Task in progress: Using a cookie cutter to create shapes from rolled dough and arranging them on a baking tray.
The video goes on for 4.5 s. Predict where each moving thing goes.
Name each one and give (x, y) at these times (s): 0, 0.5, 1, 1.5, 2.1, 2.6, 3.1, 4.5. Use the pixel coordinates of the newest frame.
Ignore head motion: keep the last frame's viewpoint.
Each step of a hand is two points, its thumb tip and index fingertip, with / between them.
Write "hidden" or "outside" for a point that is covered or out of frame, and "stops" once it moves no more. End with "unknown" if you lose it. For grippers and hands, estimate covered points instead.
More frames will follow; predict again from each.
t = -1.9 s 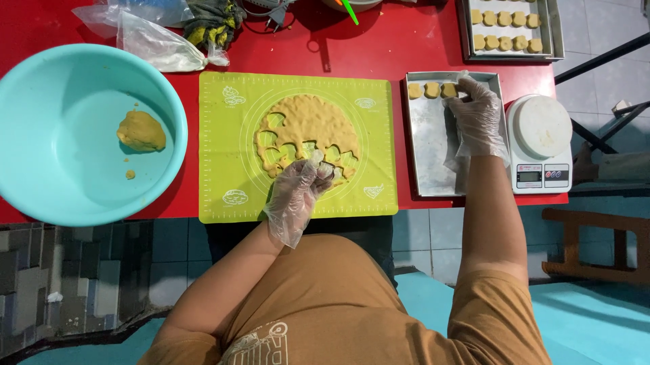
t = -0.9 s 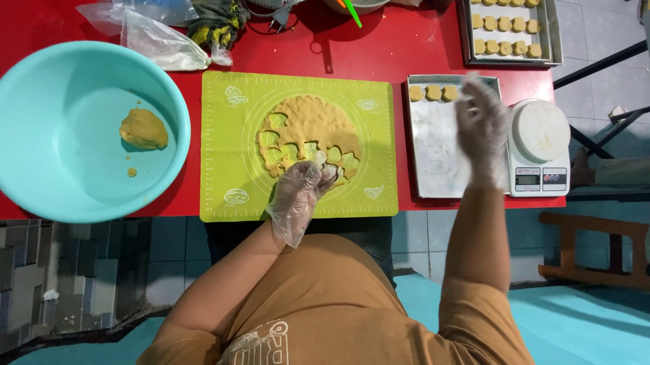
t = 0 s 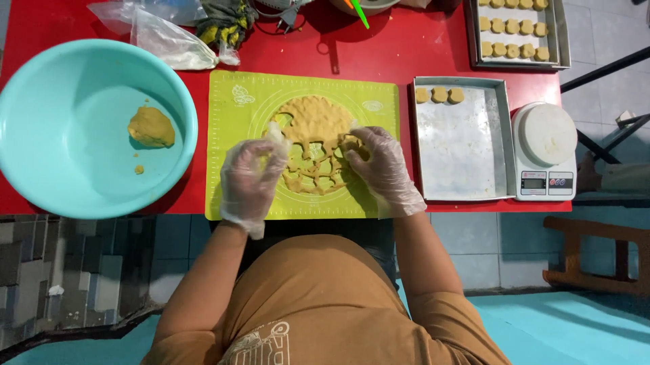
right hand: (348, 153)/(349, 131) (355, 150)/(350, 130) (343, 152)/(341, 132) (337, 157)/(336, 136) (367, 139)/(367, 127) (352, 145)/(350, 133) (351, 148)/(347, 136) (358, 146)/(352, 136)

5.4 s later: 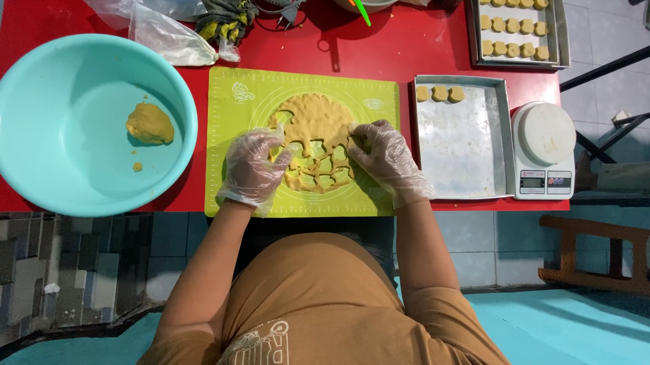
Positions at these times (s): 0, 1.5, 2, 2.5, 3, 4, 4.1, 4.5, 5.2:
small metal cookie cutter: (355, 141) (354, 142) (353, 141) (355, 140) (355, 139) (367, 151) (362, 155) stops
cut dough cookie: hidden hidden hidden (354, 140) (351, 139) (352, 118) (347, 121) (354, 137) (433, 128)
left hand: (295, 150)/(280, 139) (295, 151)/(281, 140) (294, 151)/(280, 140) (295, 150)/(281, 141) (350, 149)/(341, 131) (355, 120)/(352, 121) (342, 116)/(344, 121) (342, 131)/(350, 137) (333, 146)/(332, 143)
right hand: (351, 150)/(351, 134) (352, 143)/(351, 137) (352, 140)/(352, 134) (355, 136)/(354, 132) (357, 135)/(357, 131) (366, 147)/(368, 143) (358, 153)/(359, 150) (379, 142)/(373, 130) (433, 127)/(435, 123)

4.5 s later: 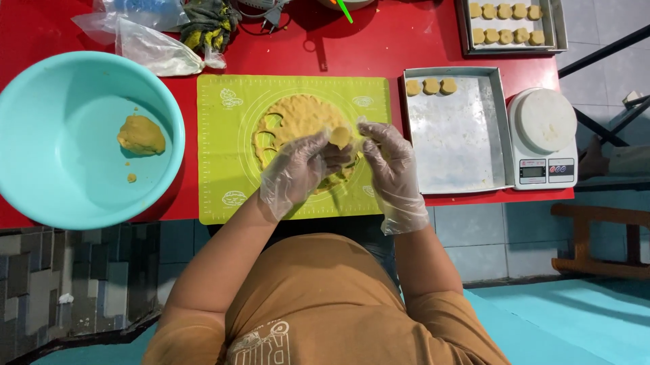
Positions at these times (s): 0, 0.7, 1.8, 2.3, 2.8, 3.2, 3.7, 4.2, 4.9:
small metal cookie cutter: (353, 156) (351, 159) (351, 159) (351, 159) (351, 159) (351, 159) (351, 159) (351, 158) (325, 136)
cut dough cookie: (340, 137) (420, 123) (469, 90) (467, 89) (465, 88) stops
left hand: (329, 131)/(338, 137) (321, 147)/(322, 144) (252, 153)/(243, 148) (256, 155)/(246, 147) stops
right hand: (366, 141)/(360, 128) (421, 122)/(423, 118) (476, 90)/(474, 70) (462, 94)/(470, 78) (462, 93)/(471, 81) (464, 92)/(470, 79) (470, 99)/(471, 84) (349, 167)/(348, 146) (324, 147)/(318, 132)

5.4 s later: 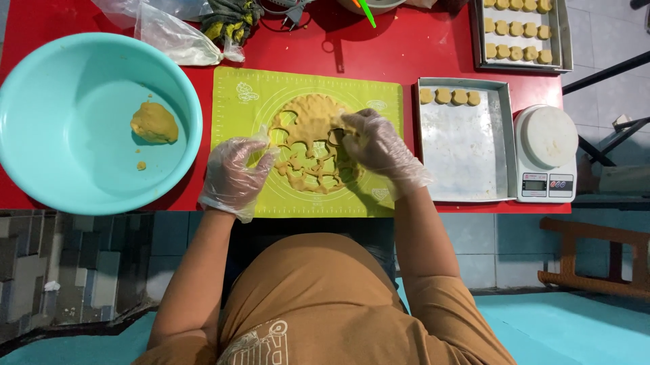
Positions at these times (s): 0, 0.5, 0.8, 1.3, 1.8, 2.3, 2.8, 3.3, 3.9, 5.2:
left hand: (272, 153)/(264, 145) (273, 153)/(264, 145) (273, 153)/(264, 145) (273, 152)/(263, 144) (333, 152)/(321, 124) (339, 155)/(333, 123) (339, 155)/(333, 122) (338, 154)/(332, 122) (333, 124)/(334, 123) (343, 127)/(344, 129)
right hand: (344, 140)/(334, 121) (337, 140)/(330, 126) (335, 141)/(329, 130) (331, 143)/(329, 135) (345, 136)/(337, 127) (342, 139)/(338, 131) (347, 133)/(341, 134) (344, 139)/(340, 139) (353, 126)/(354, 124) (328, 152)/(335, 127)

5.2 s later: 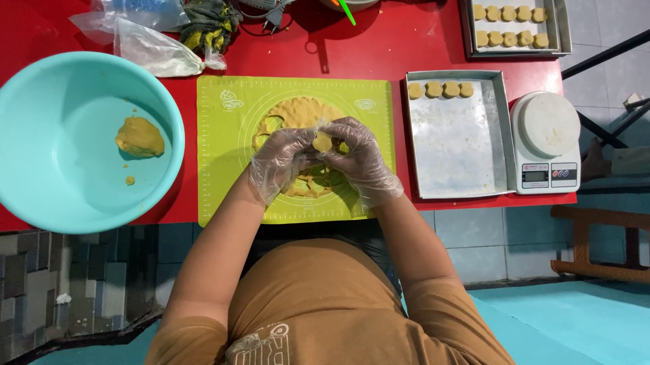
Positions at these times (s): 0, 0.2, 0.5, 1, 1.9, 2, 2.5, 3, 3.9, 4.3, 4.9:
small metal cookie cutter: (322, 144) (321, 144) (322, 145) (320, 144) (318, 137) (318, 137) (320, 139) (320, 140) (303, 115) (281, 134) (281, 134)
cut dough cookie: (322, 143) (321, 143) (322, 145) (320, 142) (492, 81) (497, 84) (487, 87) (488, 90) (480, 88) stops
left hand: (324, 128)/(327, 130) (321, 129)/(323, 130) (320, 129)/(322, 132) (317, 130)/(316, 134) (312, 127)/(317, 136) (312, 127)/(316, 137) (313, 131)/(317, 138) (312, 128)/(317, 139) (283, 103)/(283, 105) (266, 117)/(262, 117) (270, 120)/(264, 121)
right hand: (314, 154)/(319, 128) (314, 155)/(320, 128) (313, 156)/(318, 131) (313, 156)/(317, 127) (491, 80)/(497, 66) (494, 83)/(499, 67) (490, 83)/(486, 78) (499, 84)/(489, 85) (302, 126)/(296, 106) (296, 140)/(286, 124) (289, 141)/(278, 127)

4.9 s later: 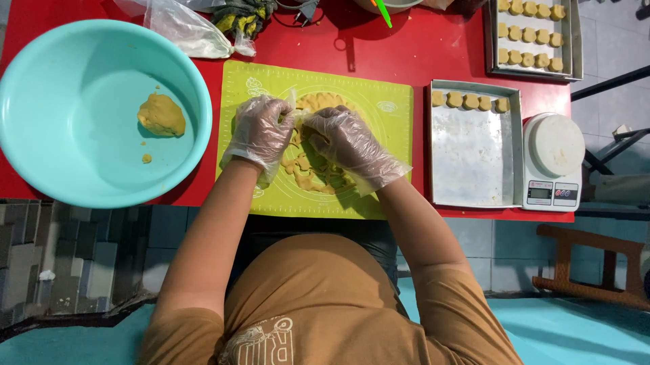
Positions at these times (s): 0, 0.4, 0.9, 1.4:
right hand: (311, 137)/(301, 123) (314, 136)/(302, 120) (308, 136)/(299, 126) (309, 131)/(307, 135)

